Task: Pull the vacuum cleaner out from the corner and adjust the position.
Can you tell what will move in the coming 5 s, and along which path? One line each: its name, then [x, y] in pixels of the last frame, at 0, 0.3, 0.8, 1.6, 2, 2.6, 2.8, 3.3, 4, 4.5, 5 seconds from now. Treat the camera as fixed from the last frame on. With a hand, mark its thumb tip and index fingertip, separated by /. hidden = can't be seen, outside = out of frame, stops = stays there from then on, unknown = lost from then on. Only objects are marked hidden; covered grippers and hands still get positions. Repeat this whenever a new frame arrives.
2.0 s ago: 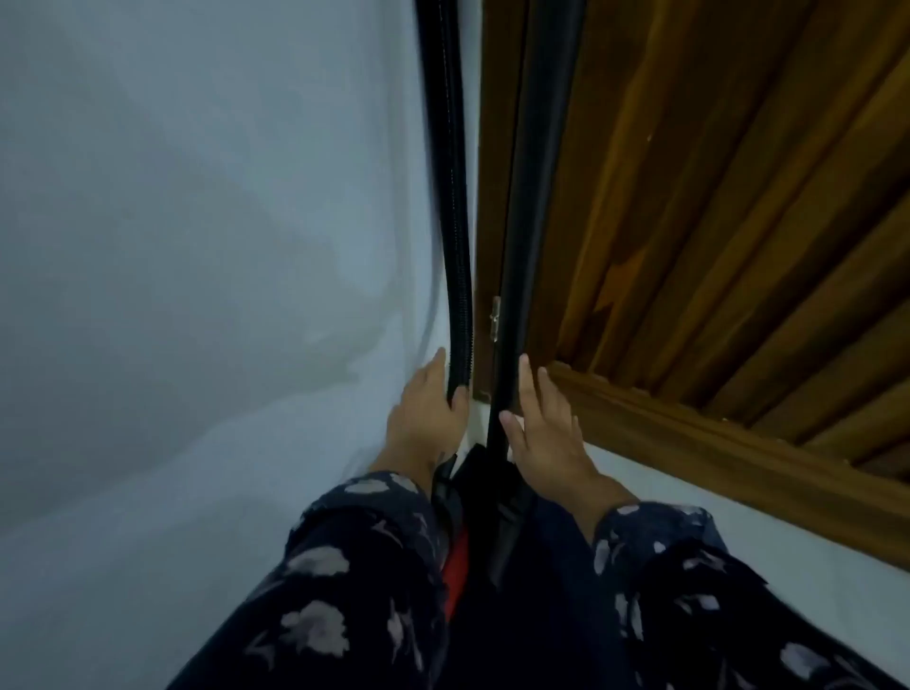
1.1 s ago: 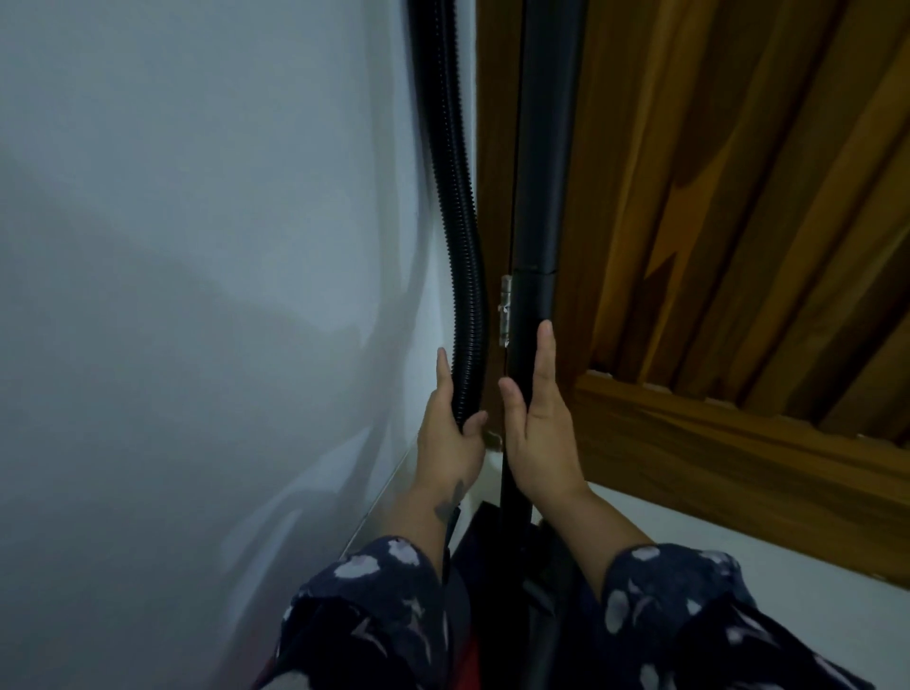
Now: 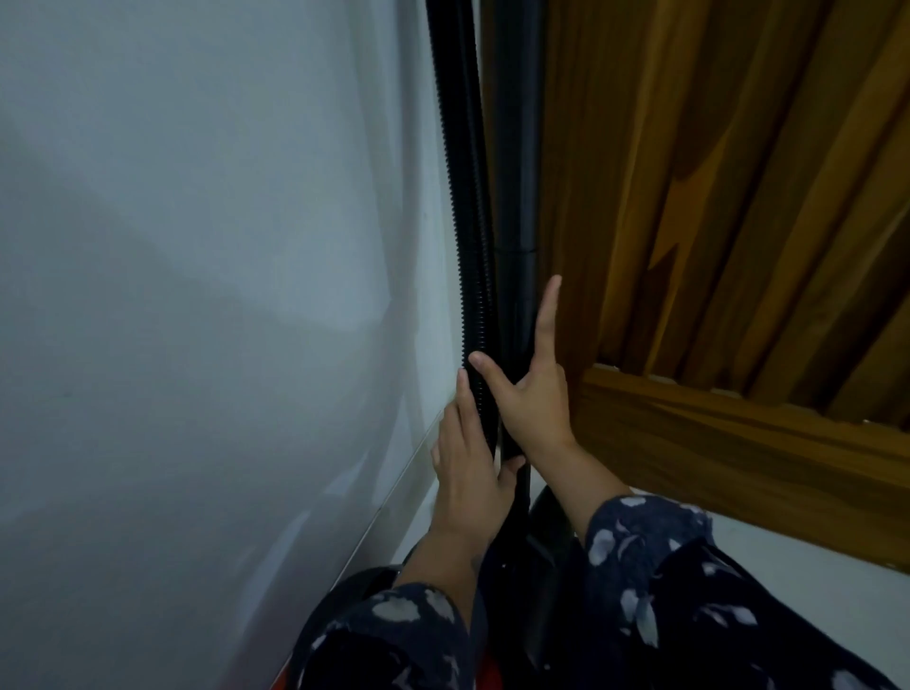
red and black vacuum cleaner body: [341, 605] [341, 605] [341, 605] outside [548, 655] hidden hidden hidden hidden hidden hidden
black vacuum wand with hose and floor nozzle: [518, 270] [517, 269] [504, 273] [519, 265] [540, 271] [687, 145] [794, 35] hidden hidden hidden hidden
left hand: [517, 445]/[457, 368] [522, 443]/[459, 365] [444, 601]/[407, 495] [496, 504]/[479, 458] [567, 441]/[535, 411] unknown
right hand: [471, 353]/[552, 276] [480, 352]/[544, 278] [494, 351]/[566, 269] [542, 388]/[626, 271] [591, 385]/[691, 261] unknown

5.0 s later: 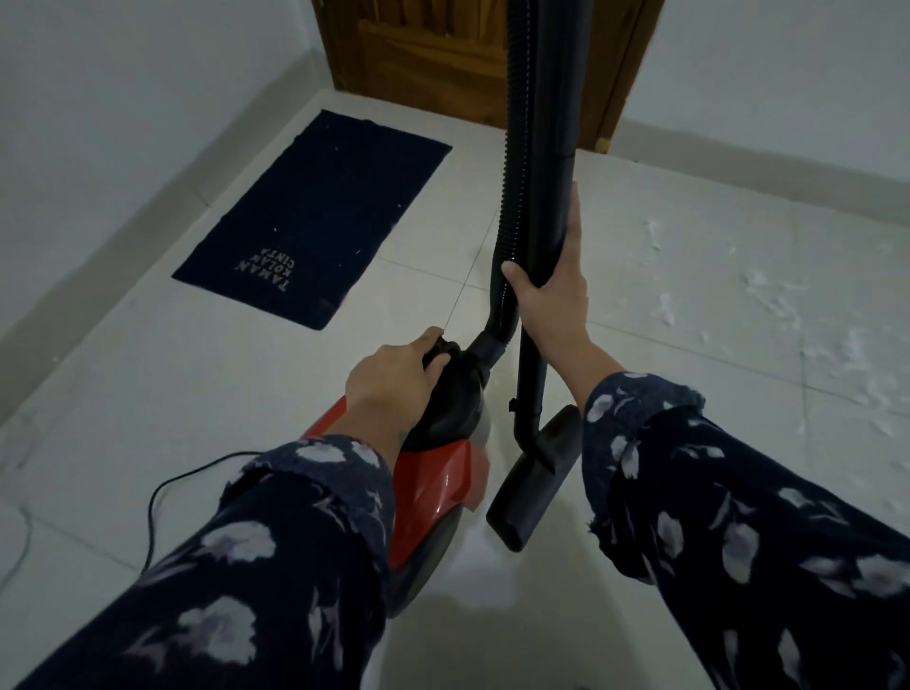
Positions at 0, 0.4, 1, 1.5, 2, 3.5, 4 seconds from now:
red and black vacuum cleaner body: [424, 467] [395, 474] [411, 427] [414, 407] [412, 400] [391, 397] [391, 397]
black vacuum wand with hose and floor nozzle: [549, 206] [487, 284] [490, 285] [497, 261] [424, 277] [411, 311] [415, 306]
left hand: [441, 345]/[434, 317] [419, 383]/[416, 356] [440, 370]/[447, 340] [434, 352]/[445, 324] [438, 347]/[447, 320] [397, 431]/[353, 381] [396, 432]/[353, 385]
right hand: [507, 264]/[574, 187] [467, 333]/[512, 277] [467, 328]/[490, 308] [481, 292]/[516, 257] [443, 326]/[440, 288] [432, 352]/[425, 317] [430, 350]/[429, 313]

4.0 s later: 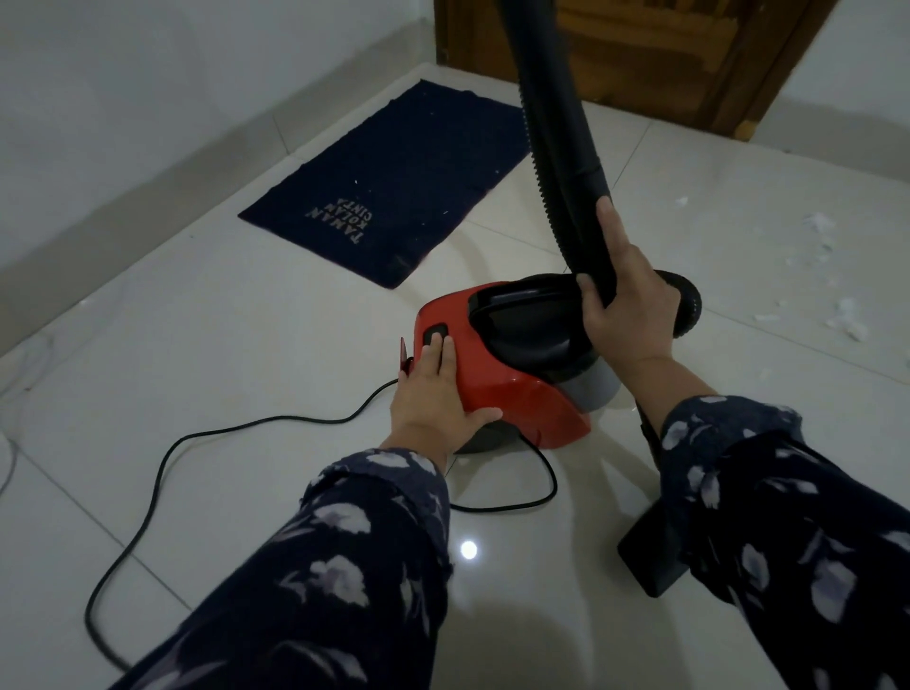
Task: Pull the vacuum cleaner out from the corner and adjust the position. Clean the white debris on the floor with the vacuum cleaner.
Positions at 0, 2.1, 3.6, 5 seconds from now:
black vacuum wand with hose and floor nozzle: [583, 192] outside [728, 419] [752, 173]
left hand: [500, 403]/[445, 329] outside [782, 412]/[744, 394] [787, 146]/[750, 154]
right hand: [584, 275]/[611, 198] outside [712, 376]/[726, 388] [732, 162]/[740, 177]

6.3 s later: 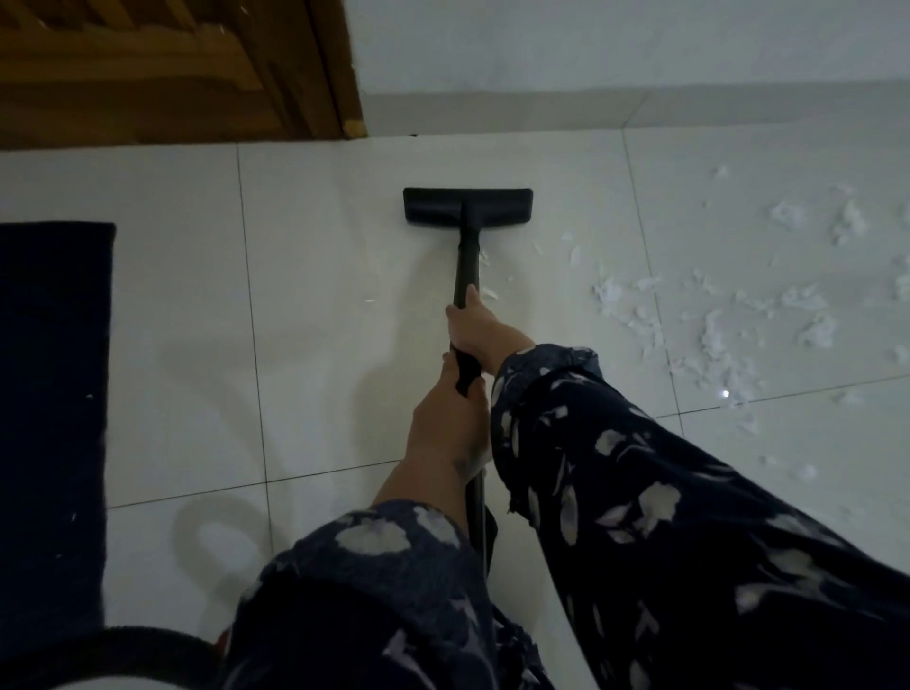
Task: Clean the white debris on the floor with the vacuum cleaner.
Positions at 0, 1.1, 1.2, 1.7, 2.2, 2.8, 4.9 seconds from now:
black vacuum wand with hose and floor nozzle: [468, 356] [467, 595] [475, 616] outside outside outside [674, 296]
left hand: [486, 362]/[463, 340] [483, 660]/[463, 595] [491, 683]/[470, 615] outside outside outside [711, 290]/[683, 279]
right hand: [450, 310]/[469, 289] [452, 542]/[476, 501] [459, 557]/[481, 515] outside/[511, 640] outside outside [661, 267]/[650, 271]

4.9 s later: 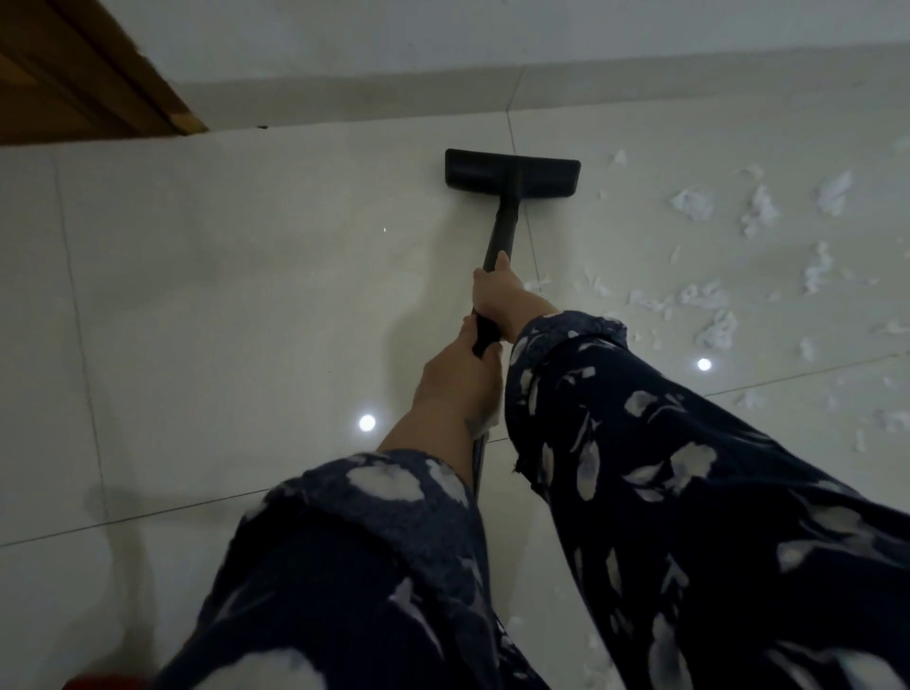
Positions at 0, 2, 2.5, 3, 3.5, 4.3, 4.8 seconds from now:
black vacuum wand with hose and floor nozzle: [486, 327] outside outside outside outside outside outside
left hand: [499, 329]/[489, 310] outside outside outside outside outside outside

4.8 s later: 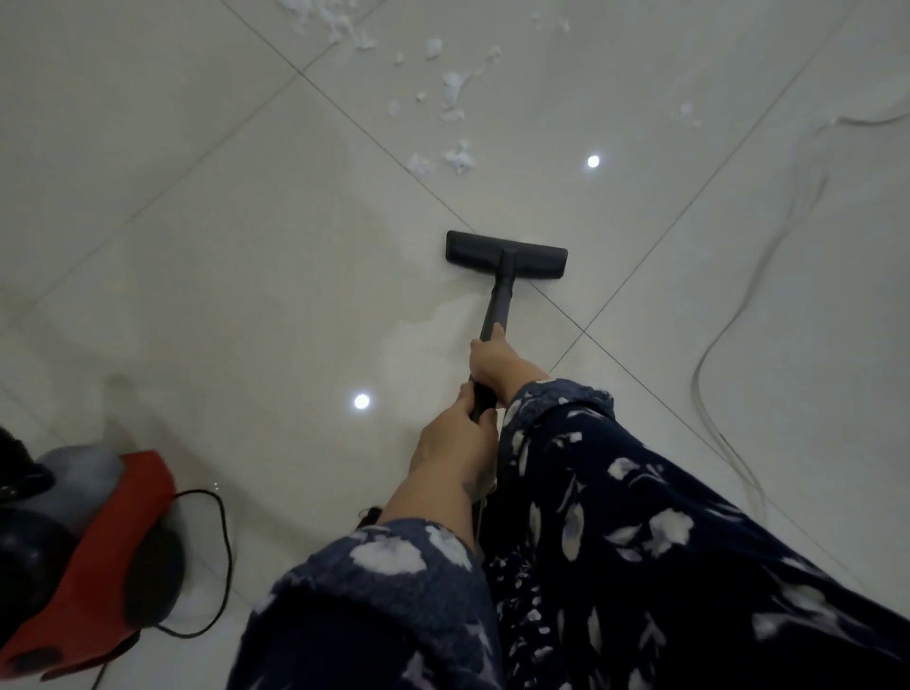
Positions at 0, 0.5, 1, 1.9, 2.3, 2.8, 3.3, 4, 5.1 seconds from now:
black vacuum wand with hose and floor nozzle: [485, 388] [515, 383] [503, 317] [459, 159] [438, 77] [378, 7] outside outside outside
left hand: [494, 401]/[484, 371] [532, 387]/[515, 365] [522, 321]/[505, 300] [471, 142]/[445, 133] [449, 47]/[423, 47] outside outside outside outside
right hand: [475, 345]/[496, 314] [496, 343]/[497, 311] [486, 295]/[490, 297] [441, 132]/[449, 121] [411, 56]/[417, 49] outside outside outside outside

